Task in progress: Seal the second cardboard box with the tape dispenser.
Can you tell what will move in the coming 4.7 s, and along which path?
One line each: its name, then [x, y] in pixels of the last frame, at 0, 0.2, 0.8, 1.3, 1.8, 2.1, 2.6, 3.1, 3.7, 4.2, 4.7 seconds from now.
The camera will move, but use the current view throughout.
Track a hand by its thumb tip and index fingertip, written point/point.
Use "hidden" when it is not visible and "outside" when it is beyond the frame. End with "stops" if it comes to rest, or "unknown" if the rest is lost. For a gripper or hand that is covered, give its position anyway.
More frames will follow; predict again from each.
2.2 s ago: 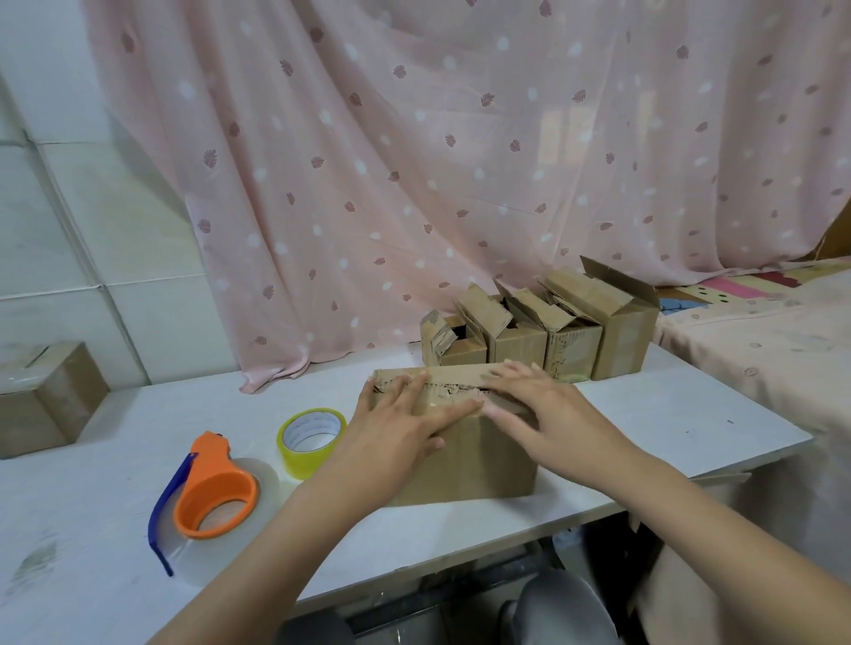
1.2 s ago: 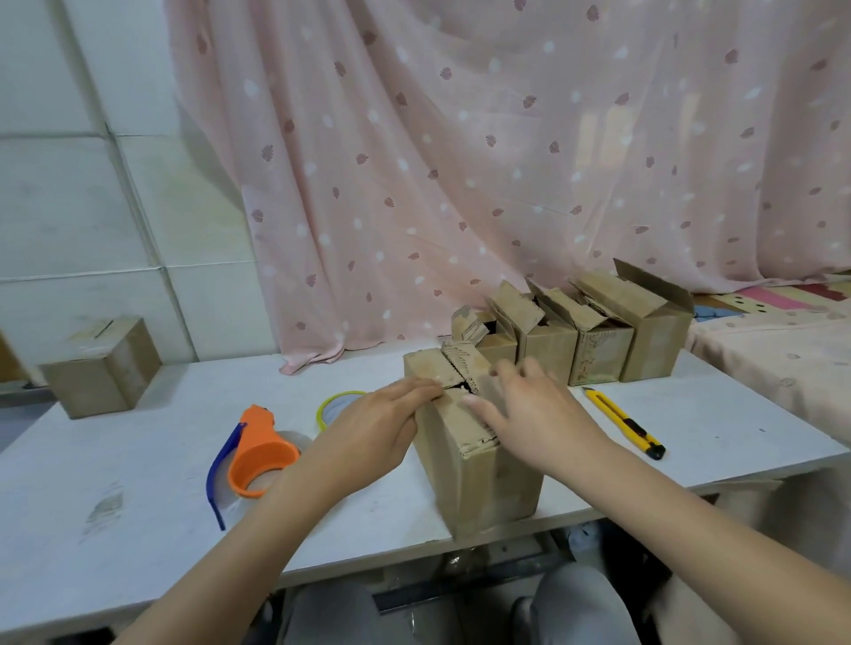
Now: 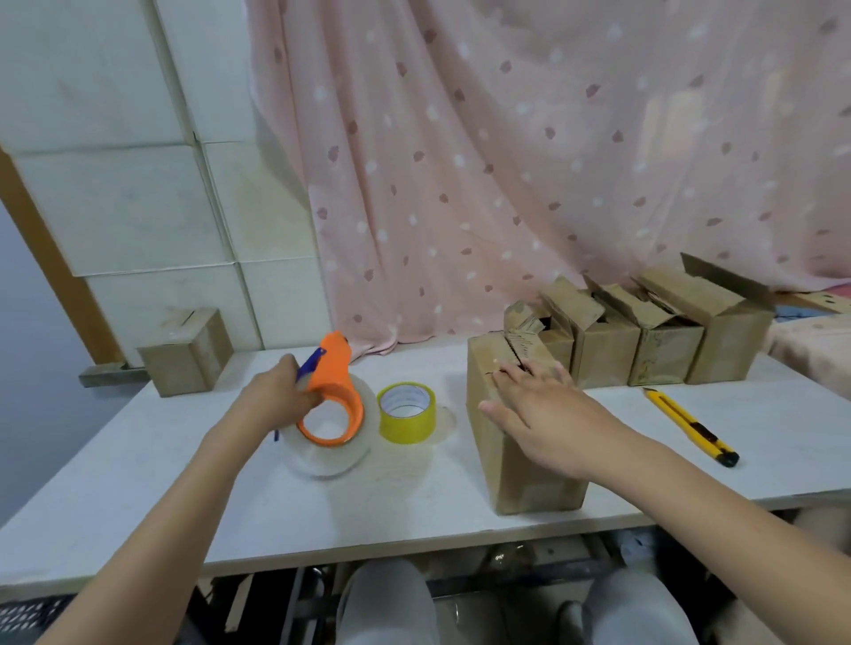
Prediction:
orange and blue tape dispenser: [328, 399] [354, 371] [439, 356] [440, 342] [435, 347] [416, 360] [414, 377] [420, 399] [429, 403] [428, 398] [404, 395]
left hand: [322, 392]/[294, 389] [354, 357]/[335, 328] [420, 361]/[423, 313] [422, 344]/[429, 293] [398, 334]/[426, 293] [368, 345]/[401, 311] [364, 357]/[431, 315] [373, 409]/[431, 352] [414, 404]/[451, 345] [418, 385]/[456, 338] [361, 397]/[418, 345]
right hand: [485, 398]/[493, 368] [480, 374]/[493, 367] [494, 318]/[485, 327] [500, 315]/[492, 323] [507, 328]/[500, 336] [561, 321]/[555, 329] [590, 351]/[588, 361] [575, 381]/[575, 393] [566, 366]/[587, 393] [489, 400]/[500, 355] [487, 402]/[500, 357]

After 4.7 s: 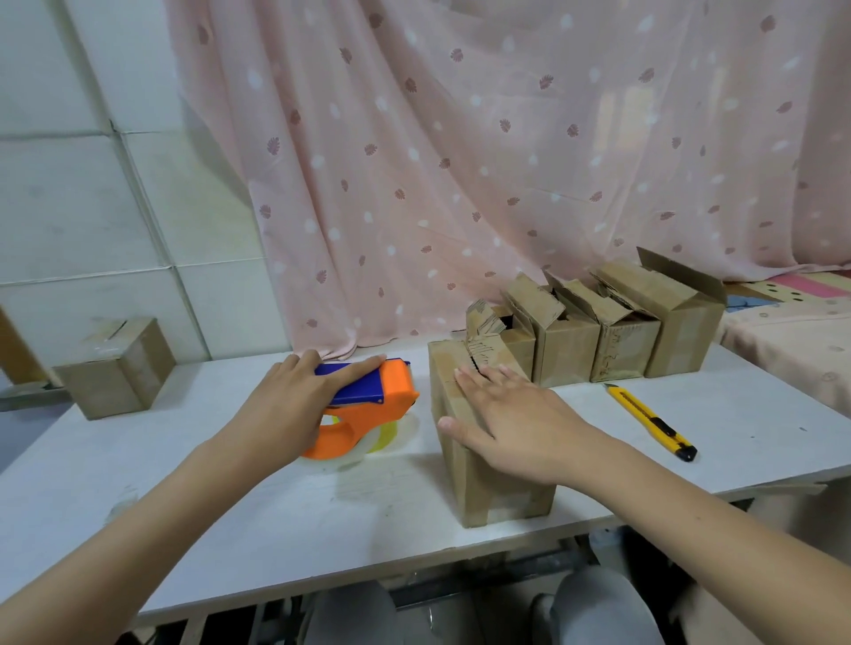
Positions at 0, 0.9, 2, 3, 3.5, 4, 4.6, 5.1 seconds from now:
orange and blue tape dispenser: [354, 411] [313, 422] [334, 410] [258, 445] [270, 455] stops
left hand: [310, 412]/[371, 352] [264, 426]/[331, 360] [343, 362]/[402, 371] [259, 431]/[256, 426] [240, 448]/[239, 451] [427, 372]/[437, 353] [434, 390]/[430, 370] [441, 420]/[435, 402]

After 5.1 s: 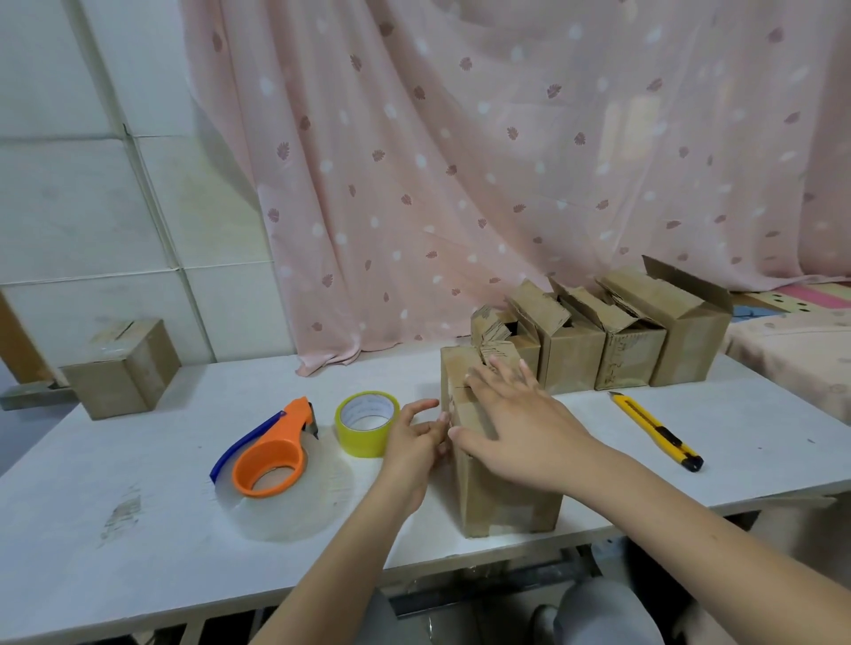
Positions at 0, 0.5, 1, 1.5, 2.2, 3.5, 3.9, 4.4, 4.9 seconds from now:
orange and blue tape dispenser: [270, 459] [270, 459] [270, 459] [270, 459] [270, 459] [271, 448] [302, 391] [381, 374] [396, 377]
left hand: [445, 426]/[439, 408] [455, 356]/[440, 391] [477, 379]/[459, 415] [470, 379]/[451, 425] [480, 393]/[458, 415] [259, 436]/[247, 429] [295, 377]/[299, 345] [359, 380]/[374, 315] [365, 375]/[390, 315]
right hand: [448, 421]/[465, 367] [518, 357]/[531, 378] [509, 375]/[514, 401] [500, 372]/[526, 406] [504, 375]/[520, 405] [452, 396]/[468, 390] [449, 345]/[447, 367] [450, 327]/[439, 342] [462, 355]/[455, 363]

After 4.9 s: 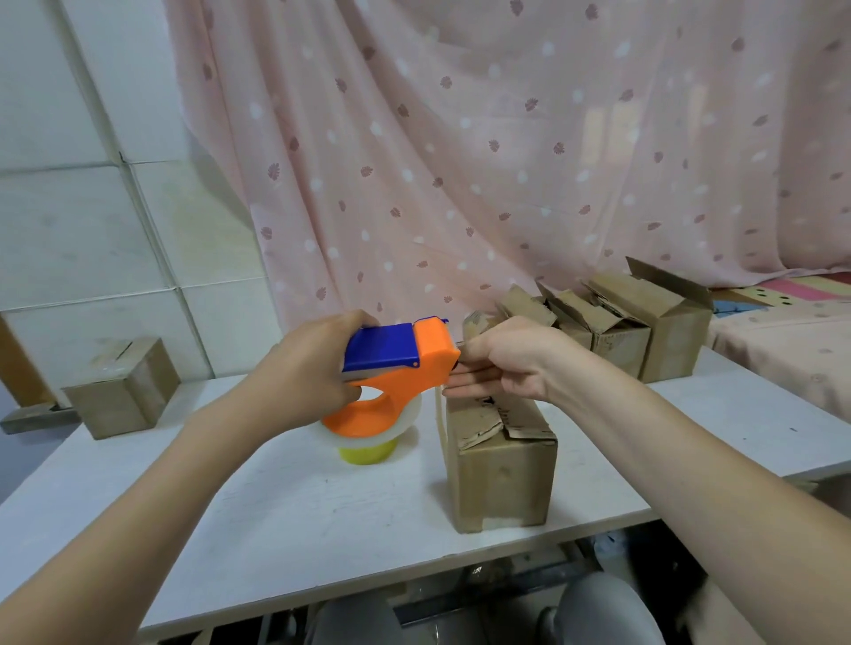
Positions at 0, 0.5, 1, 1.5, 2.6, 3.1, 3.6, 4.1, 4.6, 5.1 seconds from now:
orange and blue tape dispenser: [386, 383] [385, 385] [365, 400] [376, 414] [391, 434] [391, 438] [362, 441] [322, 472] [337, 456] [353, 446]
left hand: [358, 383]/[379, 324] [342, 383]/[374, 335] [319, 386]/[362, 349] [331, 402]/[378, 357] [356, 406]/[400, 356] [356, 411]/[399, 364] [325, 428]/[367, 373] [292, 454]/[334, 389] [339, 408]/[408, 398] [363, 397]/[413, 402]
right hand: [449, 360]/[444, 367] [463, 364]/[461, 369] [535, 370]/[538, 380] [551, 386]/[551, 392] [542, 411]/[562, 411] [450, 442]/[456, 384] [462, 448]/[457, 384] [454, 435]/[486, 440] [450, 430]/[479, 423] [459, 442]/[457, 380]

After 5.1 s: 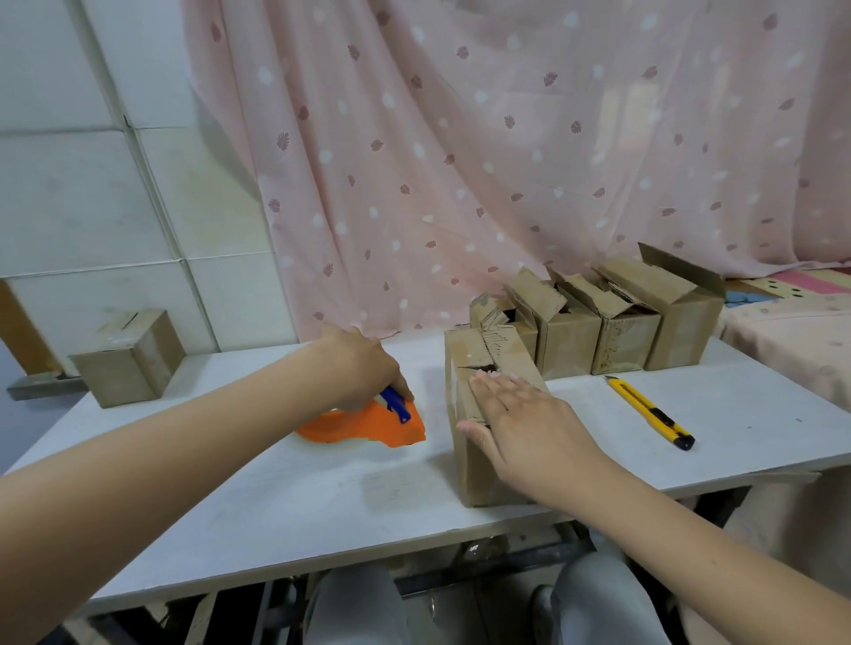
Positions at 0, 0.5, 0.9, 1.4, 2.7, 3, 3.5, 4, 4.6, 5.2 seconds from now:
orange and blue tape dispenser: [363, 419] [308, 416] [266, 416] [277, 433] stops
left hand: [372, 373]/[421, 380] [307, 376]/[376, 378] [271, 402]/[236, 410] [272, 423]/[247, 423] [458, 427]/[463, 428] [455, 443]/[465, 439] [444, 355]/[443, 367] [478, 352]/[457, 378] [461, 355]/[448, 392] [494, 371]/[475, 385]
right hand: [470, 418]/[467, 358] [463, 410]/[474, 377] [471, 415]/[469, 364] [463, 414]/[467, 366] [460, 407]/[471, 360] [457, 409]/[469, 360] [519, 334]/[524, 318] [510, 366]/[512, 386] [505, 365]/[518, 389] [484, 361]/[511, 375]

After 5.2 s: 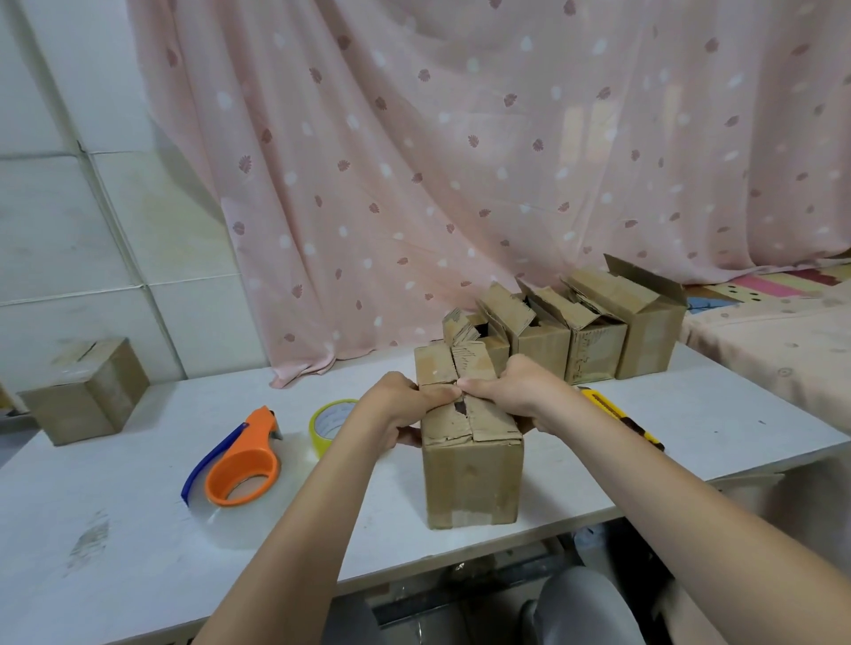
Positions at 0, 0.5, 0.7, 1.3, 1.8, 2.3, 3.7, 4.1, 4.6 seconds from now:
orange and blue tape dispenser: [241, 467] [241, 467] [241, 467] [241, 467] [241, 470] [238, 463] [352, 379] [358, 379] [364, 371]
left hand: [463, 390]/[445, 405] [460, 407]/[450, 402] [457, 402]/[449, 403] [408, 391]/[414, 399] [247, 453]/[233, 430] [217, 454]/[212, 457] [331, 367]/[343, 323] [332, 365]/[350, 322] [323, 355]/[356, 316]
right hand: [453, 380]/[482, 393] [459, 387]/[482, 387] [458, 386]/[479, 390] [471, 358]/[495, 376] [408, 411]/[436, 374] [412, 410]/[436, 373] [422, 328]/[417, 344] [431, 343]/[422, 352] [445, 350]/[438, 357]

